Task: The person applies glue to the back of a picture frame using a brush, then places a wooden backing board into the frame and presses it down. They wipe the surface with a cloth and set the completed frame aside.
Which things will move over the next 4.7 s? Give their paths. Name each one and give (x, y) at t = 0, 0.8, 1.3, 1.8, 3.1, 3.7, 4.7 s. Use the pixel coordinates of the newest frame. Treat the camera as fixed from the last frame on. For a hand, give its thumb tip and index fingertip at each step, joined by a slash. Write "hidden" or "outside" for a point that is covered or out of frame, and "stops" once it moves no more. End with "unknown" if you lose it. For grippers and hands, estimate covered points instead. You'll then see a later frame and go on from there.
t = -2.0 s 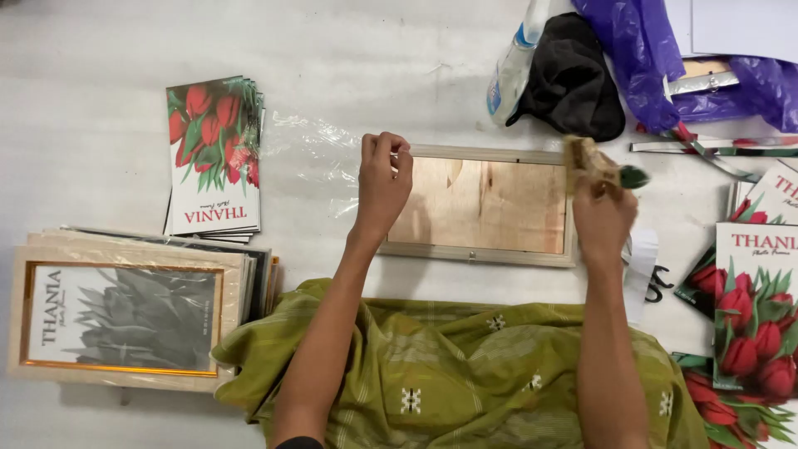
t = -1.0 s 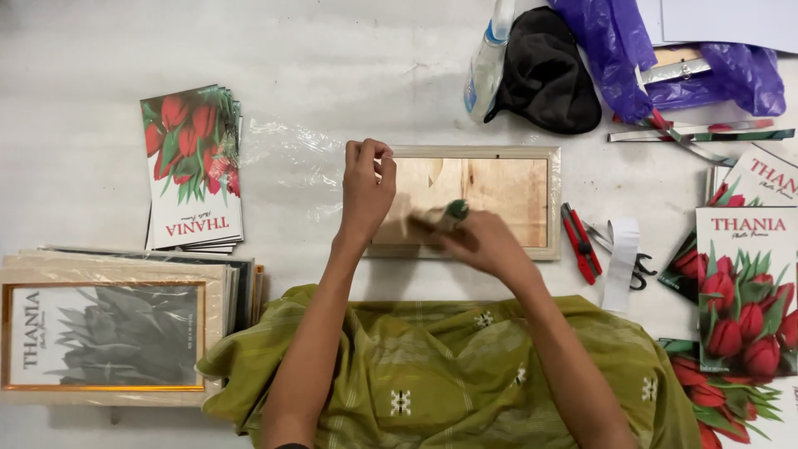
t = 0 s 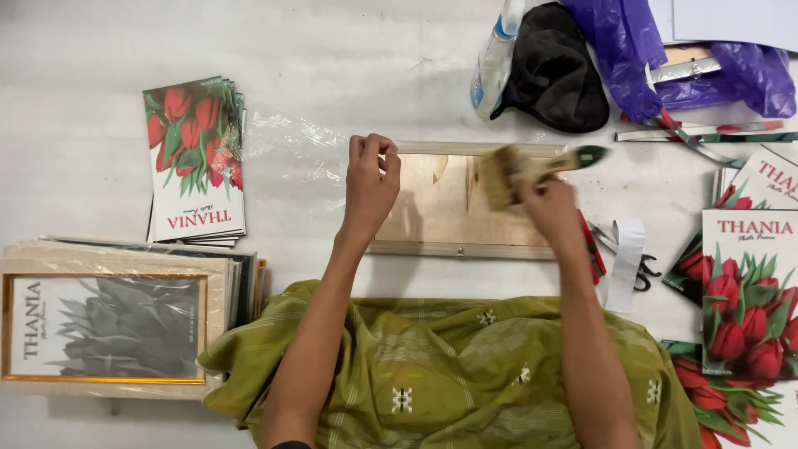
paintbrush with green-tipped handle: (532, 172) (583, 160) (455, 208) (456, 207) (524, 188) (521, 193) (526, 178)
left hand: (393, 154)/(394, 153) (397, 156)/(399, 155) (399, 157)/(401, 157) (398, 157)/(400, 156) (397, 148)/(397, 148) (404, 162)/(403, 162) (416, 167)/(415, 164)
right hand: (517, 185)/(523, 191) (558, 170)/(569, 170) (448, 221)/(456, 227) (448, 215)/(459, 237) (511, 195)/(519, 178) (505, 209)/(510, 219) (507, 203)/(518, 184)

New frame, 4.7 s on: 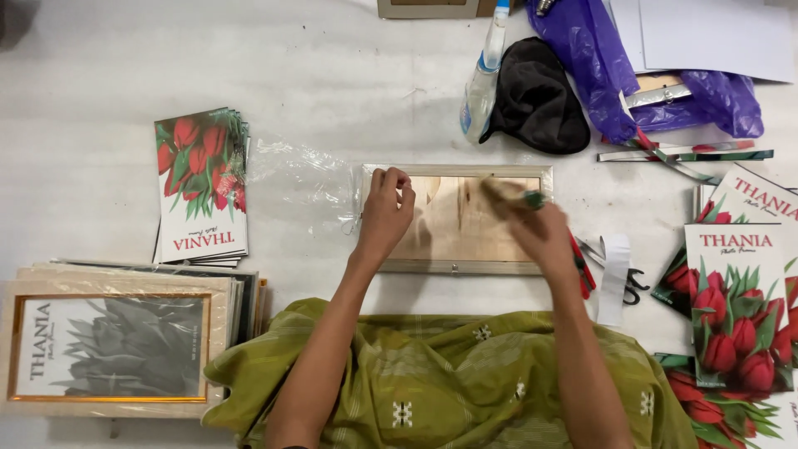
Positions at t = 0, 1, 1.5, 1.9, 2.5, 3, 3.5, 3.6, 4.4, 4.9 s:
paintbrush with green-tipped handle: (511, 200) (468, 232) (468, 217) (534, 185) (489, 211) (452, 236) (479, 209) (445, 234) (468, 221) (462, 225)
right hand: (494, 223)/(504, 205) (456, 240)/(470, 244) (459, 234)/(458, 223) (521, 191)/(531, 183) (475, 224)/(483, 236) (440, 256)/(459, 264) (464, 218)/(468, 219) (440, 247)/(450, 250) (462, 235)/(471, 236) (445, 239)/(465, 242)

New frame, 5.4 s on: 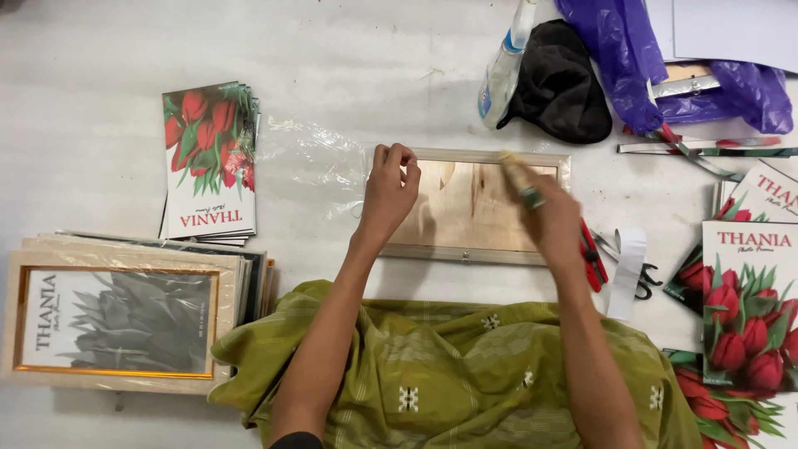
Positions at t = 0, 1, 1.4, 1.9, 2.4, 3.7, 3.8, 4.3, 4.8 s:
paintbrush with green-tipped handle: (520, 180) (507, 188) (474, 207) (502, 183) (539, 170) (468, 214) (463, 197) (411, 183) (408, 192)
left hand: (414, 166)/(413, 165) (414, 166)/(413, 165) (417, 168)/(415, 166) (419, 169)/(418, 167) (419, 170)/(417, 169) (460, 236)/(464, 211) (449, 215)/(452, 201) (394, 192)/(415, 180) (400, 199)/(416, 188)
right hand: (522, 190)/(517, 170) (496, 199)/(501, 201) (464, 219)/(472, 222) (505, 195)/(501, 169) (524, 170)/(540, 160) (467, 230)/(465, 219) (468, 220)/(469, 196) (509, 200)/(505, 193) (509, 202)/(501, 197)

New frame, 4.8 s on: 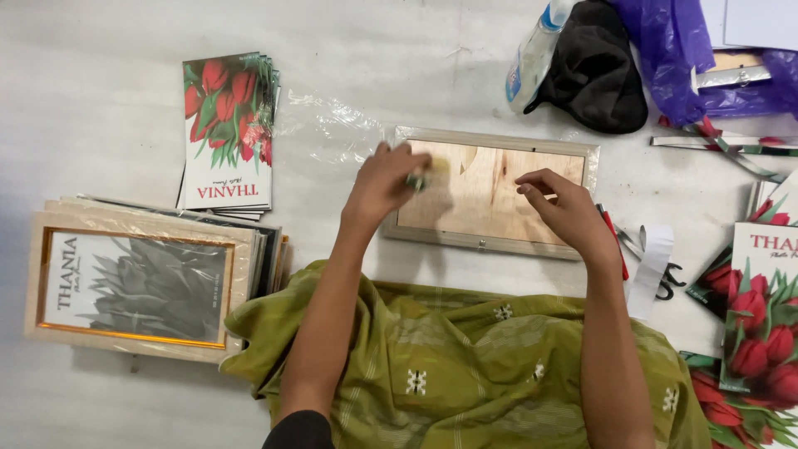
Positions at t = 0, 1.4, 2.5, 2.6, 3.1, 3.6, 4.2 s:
paintbrush with green-tipped handle: (421, 175) (535, 224) (632, 163) (619, 176) (635, 156) (567, 166) (546, 163)
left hand: (413, 182)/(430, 171) (452, 157)/(442, 147) (447, 154)/(443, 149) (447, 154)/(442, 150) (446, 151)/(441, 147) (445, 146)/(441, 143) (428, 134)/(428, 131)
right hand: (526, 189)/(519, 183) (532, 241)/(516, 223) (596, 164)/(608, 179) (590, 180)/(612, 195) (611, 146)/(627, 119) (534, 173)/(541, 149) (517, 170)/(514, 153)

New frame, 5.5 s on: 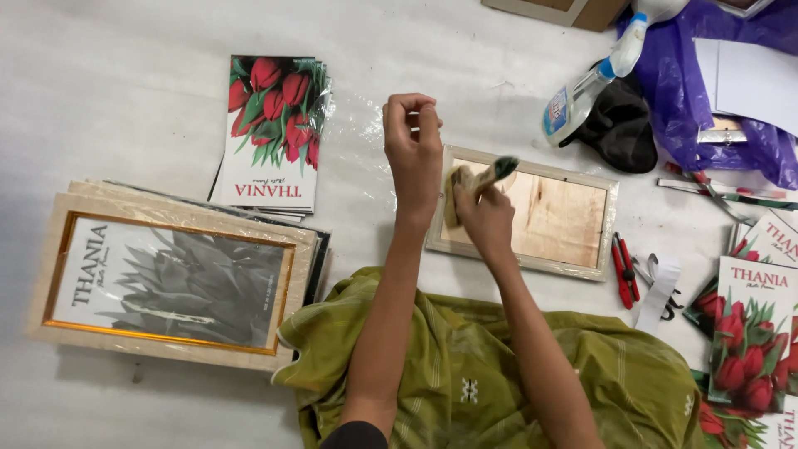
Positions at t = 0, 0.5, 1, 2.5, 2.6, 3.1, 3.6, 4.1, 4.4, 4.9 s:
paintbrush with green-tipped handle: (473, 188) (484, 147) (483, 217) (645, 212) (562, 214) (683, 200) (659, 223) (650, 210) (663, 218) (656, 233)
left hand: (430, 110)/(433, 108) (426, 112)/(429, 111) (437, 112)/(441, 112) (468, 137)/(469, 135) (470, 140)/(470, 139) (471, 143)/(471, 141) (480, 182)/(457, 167) (469, 203)/(459, 192) (482, 197)/(475, 171) (482, 211)/(472, 166)
right hand: (450, 192)/(465, 200) (471, 148)/(480, 165) (463, 221)/(474, 228) (628, 203)/(641, 199) (557, 220)/(565, 206) (670, 197)/(682, 177) (648, 221)/(661, 222) (638, 218)/(670, 215) (643, 219)/(675, 216) (574, 222)/(591, 227)

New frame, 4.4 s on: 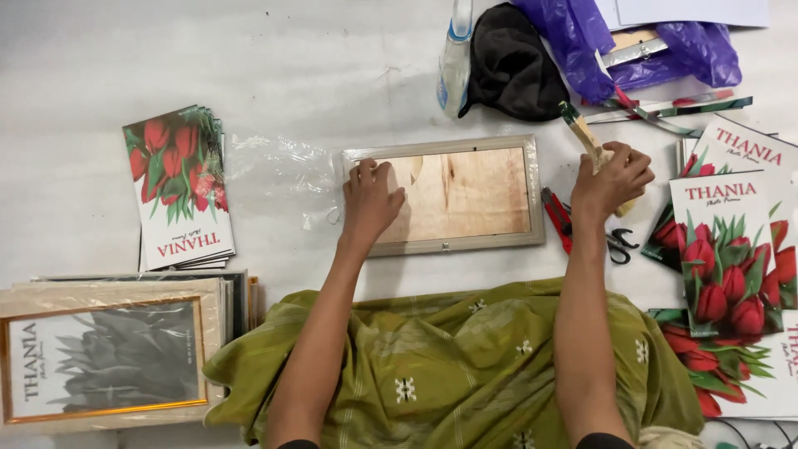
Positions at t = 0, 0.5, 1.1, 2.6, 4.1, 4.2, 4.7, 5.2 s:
paintbrush with green-tipped handle: (598, 155) (589, 172) stops
plywood backing board: (443, 196) (443, 196) (443, 196) (433, 198) (431, 192) (442, 188) (270, 287) (237, 208)
beige picture frame: (443, 197) (443, 197) (431, 192) (437, 199) (443, 207) (438, 207) (429, 199) (398, 214)
left hand: (399, 193)/(387, 169) (408, 204)/(384, 165) (412, 208)/(383, 164) (498, 170)/(490, 150) (529, 127)/(512, 127) (524, 95)/(517, 111) (94, 178)/(132, 208) (63, 260)/(94, 266)
right hand: (582, 161)/(608, 149) (508, 186)/(530, 185) (507, 172)/(531, 160) (529, 149)/(519, 150) (531, 147)/(514, 166) (522, 156)/(514, 178) (497, 166)/(516, 148) (374, 174)/(326, 194)

